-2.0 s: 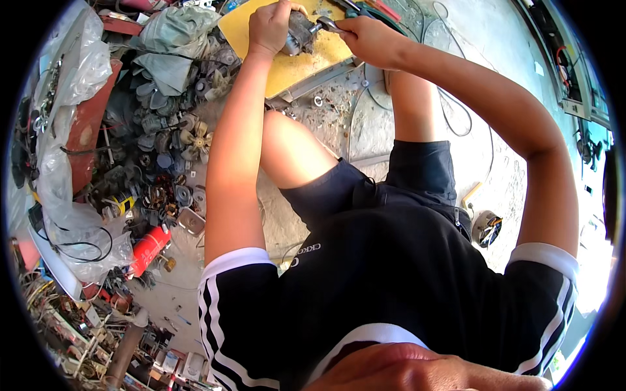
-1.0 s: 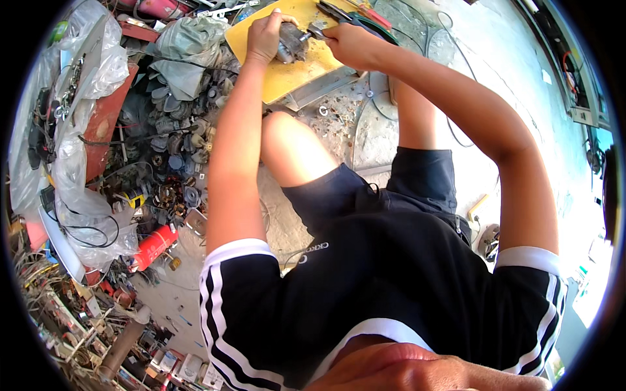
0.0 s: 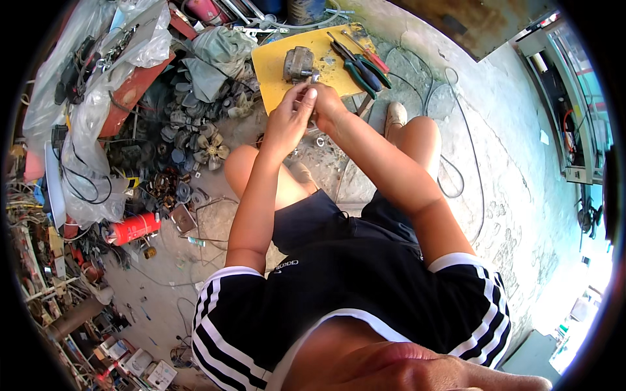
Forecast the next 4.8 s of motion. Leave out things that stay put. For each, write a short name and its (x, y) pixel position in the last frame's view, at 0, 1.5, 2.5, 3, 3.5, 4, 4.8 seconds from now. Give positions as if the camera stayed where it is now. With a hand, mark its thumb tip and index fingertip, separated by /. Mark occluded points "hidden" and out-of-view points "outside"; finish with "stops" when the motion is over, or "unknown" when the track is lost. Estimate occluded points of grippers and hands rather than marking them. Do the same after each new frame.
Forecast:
ratchet wrench with dark handle: (313, 90) (313, 110) (306, 106) (304, 109) (308, 109) (335, 86) (335, 62)
green-handled pliers: (366, 68) (359, 69) (392, 85) (356, 106) (332, 93) (335, 65) (351, 54)
left hand: (311, 90)/(310, 91) (324, 112)/(328, 114) (315, 114)/(305, 113) (312, 115)/(299, 111) (290, 89)/(286, 73) (302, 84)/(310, 54) (315, 68)/(299, 51)
right hand: (306, 83)/(296, 90) (361, 90)/(383, 63) (380, 106)/(386, 92) (344, 124)/(344, 112) (311, 102)/(315, 97) (332, 85)/(338, 78) (347, 71)/(352, 73)

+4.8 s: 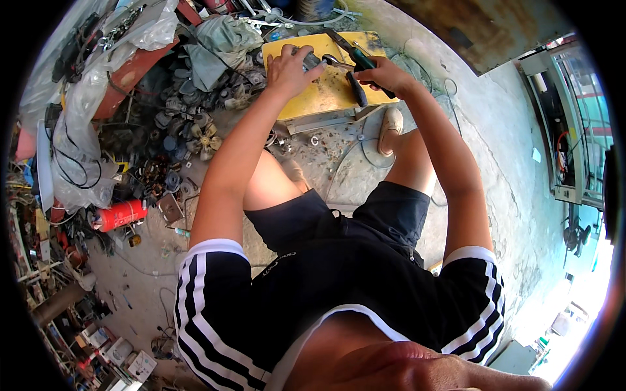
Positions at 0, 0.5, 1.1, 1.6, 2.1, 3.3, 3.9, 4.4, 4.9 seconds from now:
ratchet wrench with dark handle: (348, 66) (329, 59) stops
green-handled pliers: (360, 59) (391, 68) (408, 57) (440, 26) (389, 61) (374, 88) (376, 84) (411, 33) (380, 36)
left hand: (322, 68)/(308, 49) (324, 67)/(310, 50) (316, 62)/(302, 45) (315, 61)/(300, 45) (317, 62)/(303, 45) (321, 64)/(307, 44) (315, 62)/(299, 46) stops
right hand: (354, 75)/(358, 77) (397, 91)/(404, 74) (406, 80)/(417, 47) (418, 35)/(442, 2) (391, 92)/(403, 53) (381, 113)/(387, 77) (383, 114)/(388, 73) (387, 61)/(414, 14) (376, 67)/(395, 17)

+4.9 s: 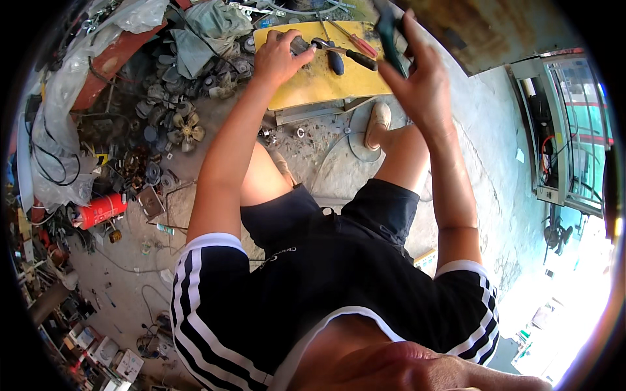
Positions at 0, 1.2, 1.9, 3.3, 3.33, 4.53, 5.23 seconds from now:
gray metal motor housing: (298, 45) (296, 44) (289, 44) (304, 55) (305, 55) (311, 61) (308, 60)
ratchet wrench with dark handle: (345, 53) (345, 53) (345, 53) (338, 63) (339, 63) (352, 52) (348, 54)
green-handled pliers: (388, 32) (371, 60) (377, 50) (363, 76) stops
left hand: (312, 52)/(297, 35) (310, 51)/(294, 33) (305, 50)/(288, 33) (313, 72)/(307, 39) (314, 72)/(307, 40) (321, 73)/(317, 46) (323, 74)/(312, 45)
right hand: (383, 65)/(409, 16) (376, 87)/(389, 46) (377, 80)/(398, 39) (341, 59)/(336, 56) (341, 60)/(335, 56) (338, 62)/(346, 62) (338, 61)/(344, 62)

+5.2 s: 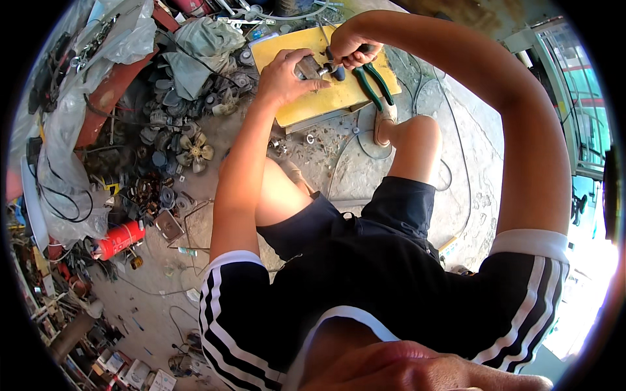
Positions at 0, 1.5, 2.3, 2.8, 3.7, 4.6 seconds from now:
gray metal motor housing: (307, 68) (295, 71) (285, 73) (277, 72) (286, 70) (291, 69)
ratchet wrench with dark handle: (347, 58) (324, 50) (315, 57) (309, 46) hidden (320, 75)
left hand: (325, 81)/(308, 53) (301, 47)/(288, 51) (290, 49)/(278, 48) (270, 50)/(261, 54) (287, 37)/(270, 46) (297, 33)/(277, 46)
right hand: (337, 65)/(344, 66) (310, 63)/(315, 58) (301, 62)/(307, 63) (304, 56)/(310, 59) (323, 69)/(316, 66) (324, 91)/(328, 66)

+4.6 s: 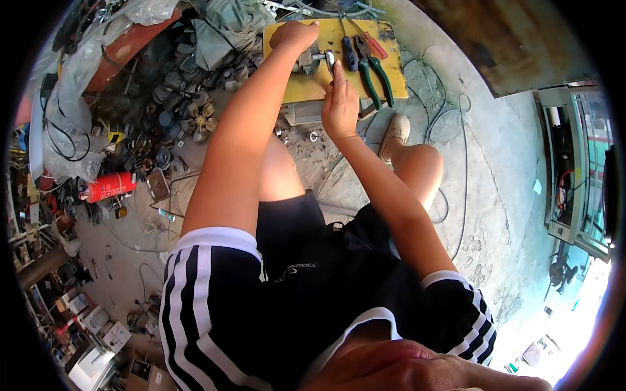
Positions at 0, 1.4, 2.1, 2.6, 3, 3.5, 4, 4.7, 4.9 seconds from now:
gray metal motor housing: (307, 60) (317, 53) (327, 58) (330, 57) stops
ratchet wrench with dark handle: (333, 71) (362, 77) (371, 44) (368, 65) (354, 80) (365, 77) (361, 75) (359, 85) (359, 83)
left hand: (320, 25)/(299, 33) (319, 66)/(314, 28) (339, 60)/(326, 34) (339, 43)/(329, 37) (336, 38)/(327, 36) (337, 43)/(328, 40) (337, 42)/(328, 39) (346, 46)/(338, 38) (348, 39)/(334, 28)
right hand: (332, 88)/(341, 63) (356, 74)/(357, 65) (366, 55)/(372, 58) (366, 67)/(370, 74) (348, 87)/(351, 75) (354, 75)/(357, 79) (355, 84)/(361, 80) (351, 91)/(355, 80) (353, 87)/(355, 77)

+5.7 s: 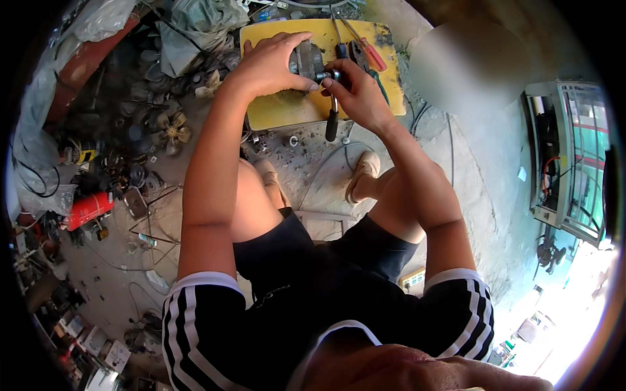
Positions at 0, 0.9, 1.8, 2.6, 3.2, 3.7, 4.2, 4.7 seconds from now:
gray metal motor housing: (306, 62) (304, 64) (320, 34) (308, 62) (320, 77) (296, 47) (273, 30) (322, 71)
ratchet wrench with dark handle: (334, 106) (340, 111) (357, 48) (347, 65) (360, 38) (364, 15) (314, 32) (353, 51)
left hand: (309, 84)/(309, 34) (298, 85)/(294, 37) (301, 26)/(307, 17) (297, 48)/(301, 40) (325, 71)/(318, 57) (285, 30)/(287, 36) (247, 14)/(269, 20) (308, 42)/(320, 49)
right hand: (327, 81)/(328, 71) (333, 87)/(327, 87) (354, 32)/(353, 12) (345, 27)/(342, 57) (359, 17)/(350, 17) (373, 20)/(366, 4) (331, 59)/(323, 61) (358, 23)/(346, 24)

